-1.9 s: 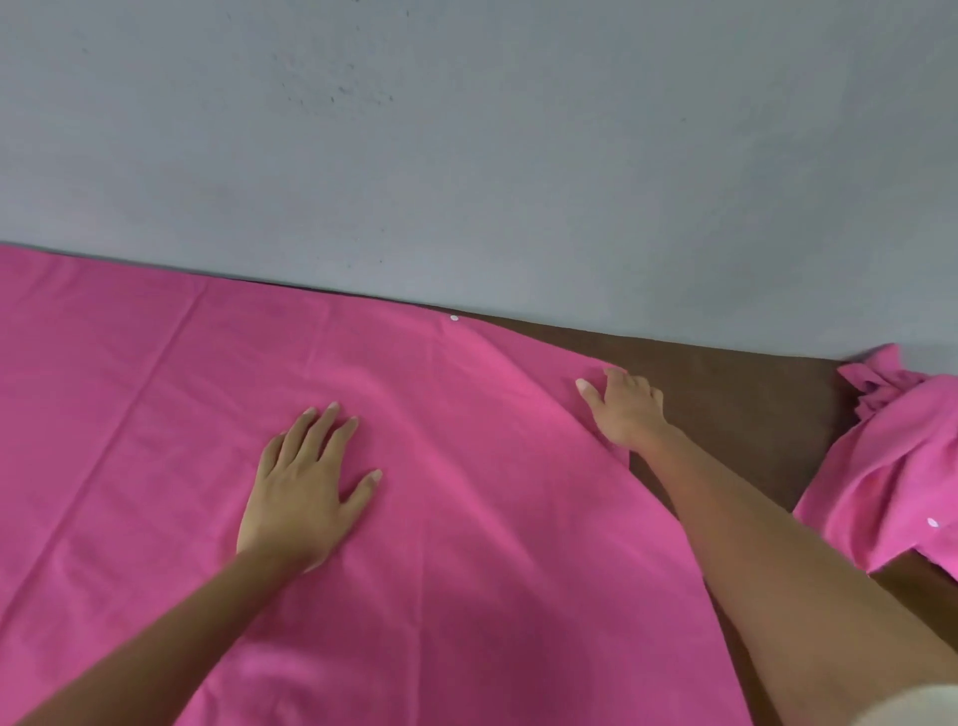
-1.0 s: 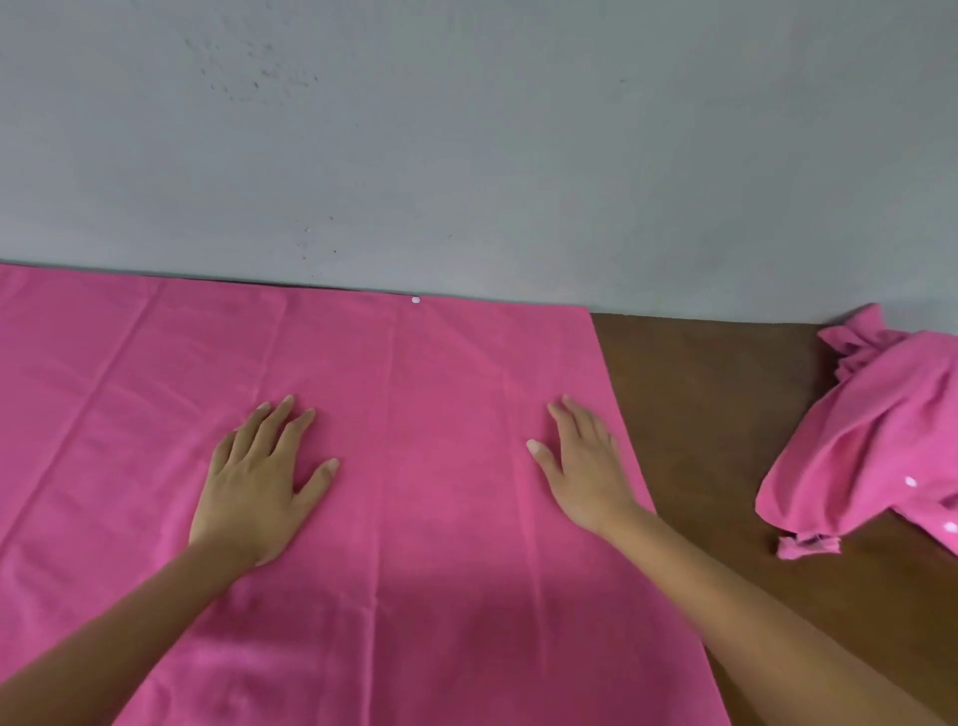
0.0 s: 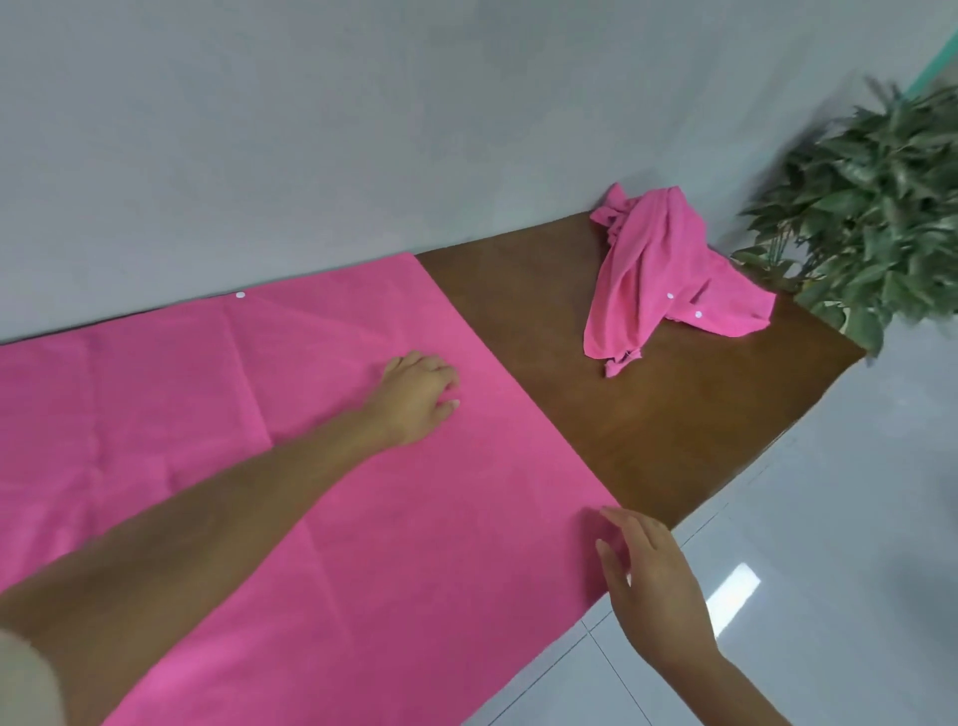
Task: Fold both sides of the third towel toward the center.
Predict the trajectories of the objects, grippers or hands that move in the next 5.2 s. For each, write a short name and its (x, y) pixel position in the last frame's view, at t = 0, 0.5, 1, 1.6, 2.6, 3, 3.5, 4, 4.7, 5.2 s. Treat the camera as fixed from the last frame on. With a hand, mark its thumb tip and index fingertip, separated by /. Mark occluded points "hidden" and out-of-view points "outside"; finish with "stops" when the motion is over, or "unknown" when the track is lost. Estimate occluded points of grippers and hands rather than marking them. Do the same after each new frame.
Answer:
large pink towel: (292, 539) (354, 520) (364, 531) (234, 626) outside outside outside hidden hidden hidden
left hand: (453, 398)/(452, 386) (489, 365)/(498, 365) (471, 370)/(480, 371) (362, 414)/(366, 419) (173, 515)/(148, 497) (66, 537)/(30, 525) outside outside unknown
right hand: (606, 537)/(598, 513) (646, 530)/(639, 517) (635, 525)/(636, 541) (594, 624)/(594, 641) outside outside outside unknown

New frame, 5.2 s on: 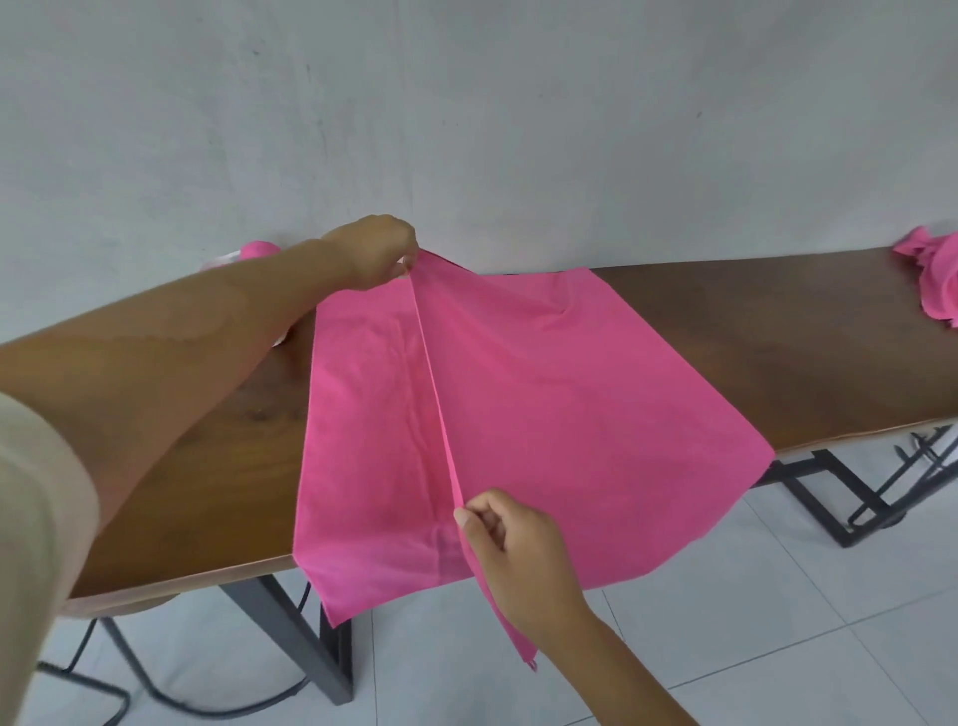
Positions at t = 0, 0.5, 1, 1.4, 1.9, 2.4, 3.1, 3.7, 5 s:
large pink towel: (501, 427) (472, 427) (448, 419) (448, 419) (447, 393) (468, 369) (481, 315) (457, 317) (452, 325)
left hand: (394, 269)/(399, 272) (304, 305)/(289, 311) (280, 402)/(267, 391) (288, 441)/(291, 417) (357, 372)/(356, 333) (421, 346)/(412, 331) (410, 310)/(396, 309) (345, 266)/(321, 284) (330, 288)/(325, 289)
right hand: (463, 510)/(471, 536) (332, 536)/(341, 560) (289, 580)/(294, 547) (323, 549)/(322, 525) (413, 456)/(405, 442) (471, 346)/(461, 340) (470, 308)/(466, 305) (445, 304)/(444, 298) (510, 299)/(504, 291)

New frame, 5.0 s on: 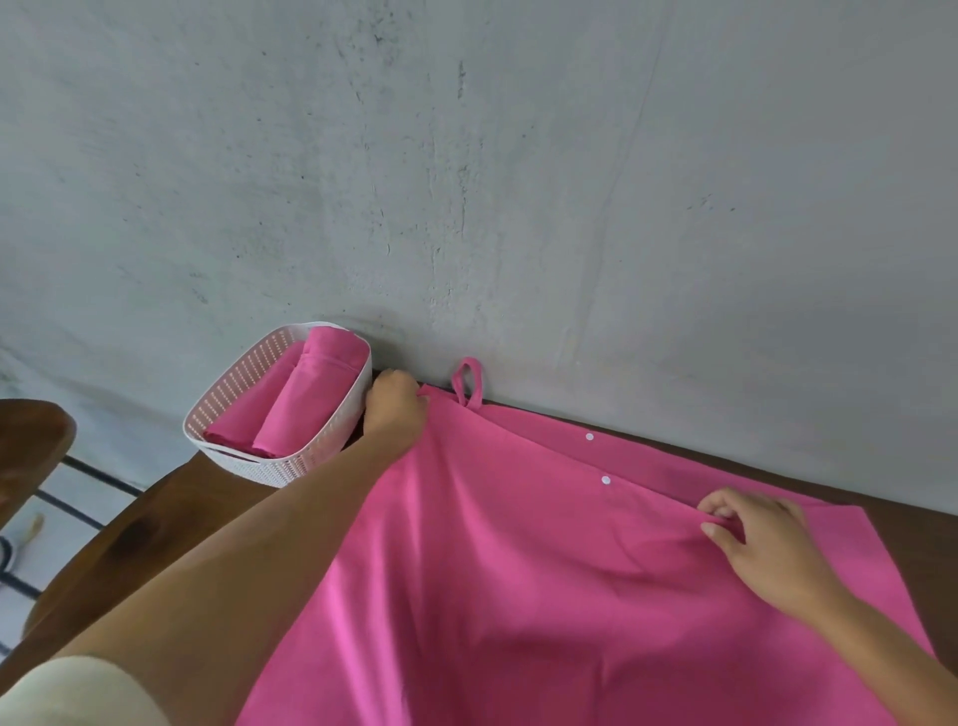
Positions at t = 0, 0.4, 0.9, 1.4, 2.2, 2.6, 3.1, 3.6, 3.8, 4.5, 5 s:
large pink towel: (569, 599) (570, 662) outside outside outside outside outside outside outside outside outside
left hand: (422, 401)/(407, 413) (418, 436)/(402, 440) (395, 530)/(389, 532) (402, 560)/(391, 566) (391, 599)/(388, 599) (372, 610)/(365, 610) (373, 615)/(364, 613) (370, 562)/(362, 565) (358, 546)/(352, 547) (252, 631)/(244, 622) outside
right hand: (709, 533)/(703, 523) (736, 566)/(738, 564) outside (498, 662)/(509, 592) (563, 680)/(582, 689) (675, 623)/(666, 579) (821, 615)/(810, 563) (939, 641)/(886, 592) outside outside outside

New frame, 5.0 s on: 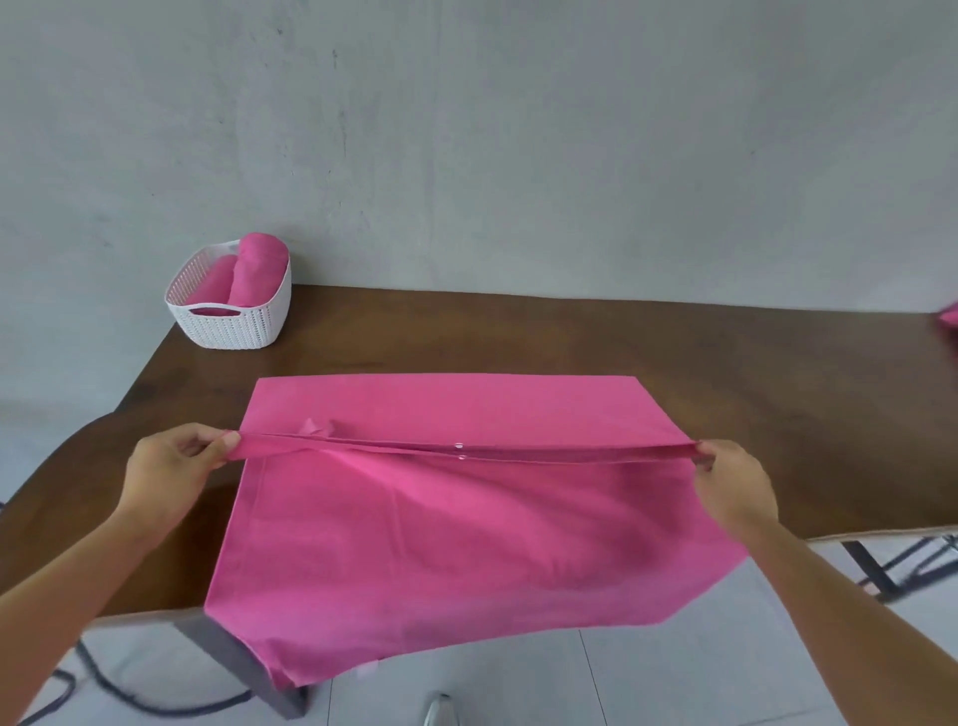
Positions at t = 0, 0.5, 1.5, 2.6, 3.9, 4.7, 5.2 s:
large pink towel: (464, 509) (474, 578) outside outside (562, 523) (557, 418) (539, 377)
left hand: (241, 439)/(241, 445) (241, 524)/(234, 526) outside (335, 637)/(337, 644) (347, 436)/(342, 443) (381, 340)/(383, 344) (378, 304)/(380, 305)
right hand: (708, 469)/(695, 455) (748, 569)/(758, 600) outside (923, 599)/(914, 608) (737, 438)/(734, 442) (679, 341)/(681, 347) (655, 311)/(659, 313)

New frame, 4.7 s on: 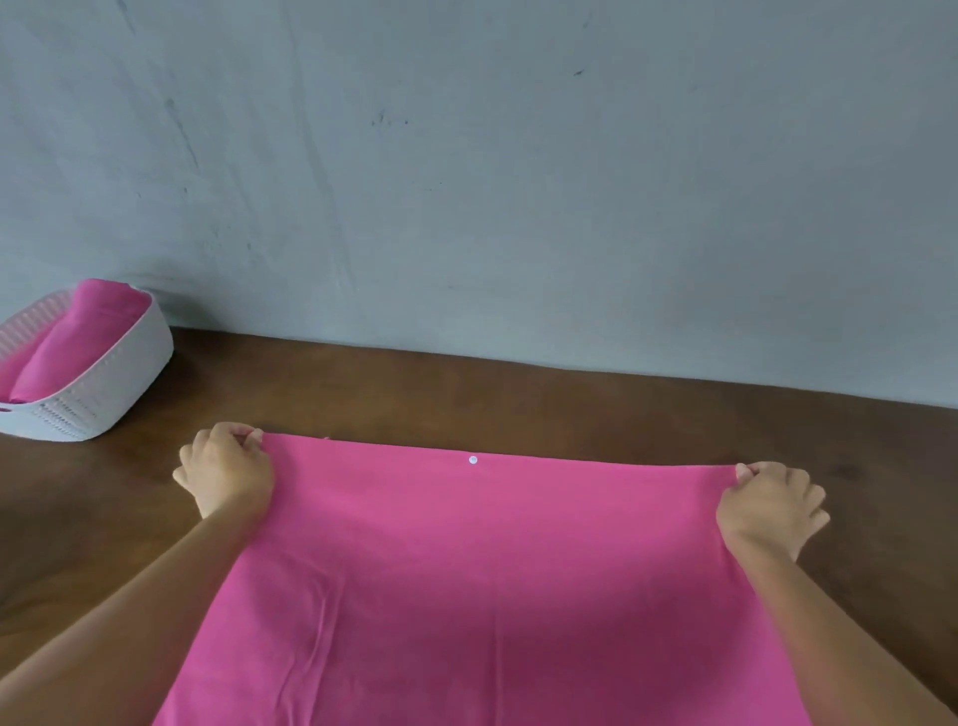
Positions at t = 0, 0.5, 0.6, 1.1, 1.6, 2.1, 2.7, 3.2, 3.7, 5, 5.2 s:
large pink towel: (486, 606) (492, 505) (494, 487) (490, 473) (494, 504) (494, 608) (494, 608) (494, 608) (494, 608) (541, 704) (512, 705)
left hand: (247, 438)/(254, 441) (288, 366)/(294, 366) (293, 355)/(298, 354) (306, 339)/(302, 341) (345, 371)/(322, 362) (560, 532)/(541, 488) (588, 576)/(572, 516) (587, 577)/(571, 519) (627, 593)/(639, 582) (740, 577)/(768, 608) (734, 576)/(749, 599)
right hand: (750, 474)/(754, 481) (720, 403)/(729, 404) (716, 396)/(728, 395) (711, 378)/(725, 382) (677, 409)/(695, 393) (720, 531)/(741, 494) outside outside outside outside outside

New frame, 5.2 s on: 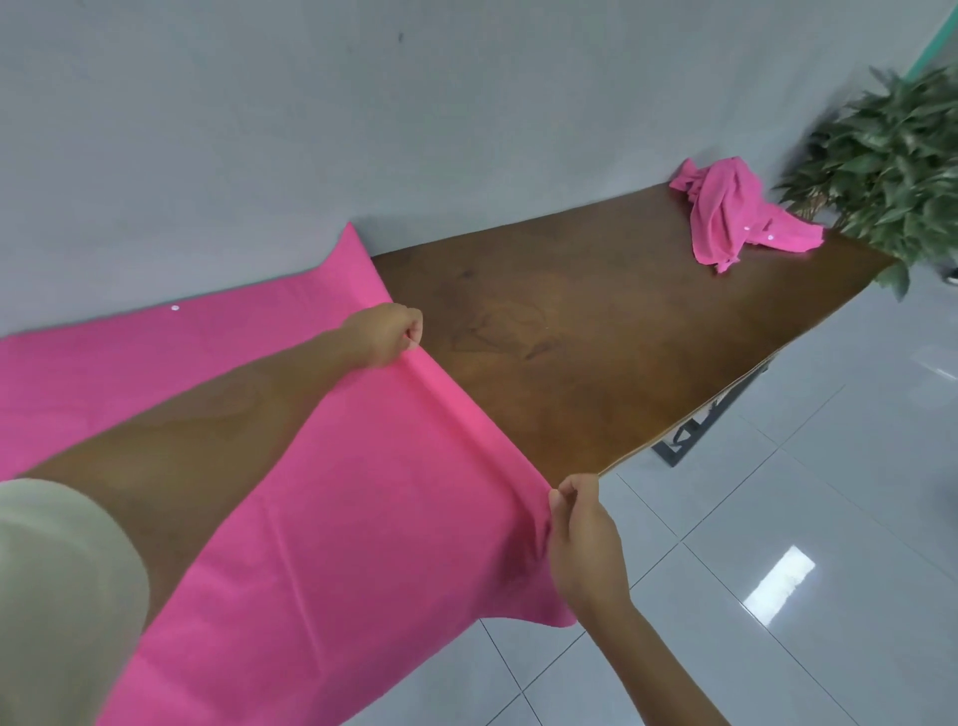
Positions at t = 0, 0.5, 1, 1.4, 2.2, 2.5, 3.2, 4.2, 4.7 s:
large pink towel: (284, 486) (165, 537) (63, 637) outside outside outside (74, 612) (94, 620) (84, 593)
left hand: (397, 341)/(407, 347) (253, 365)/(267, 375) (24, 434)/(32, 448) outside outside outside/(121, 657) stops
right hand: (560, 488)/(558, 503) (385, 614)/(400, 634) outside outside outside outside outside outside outside

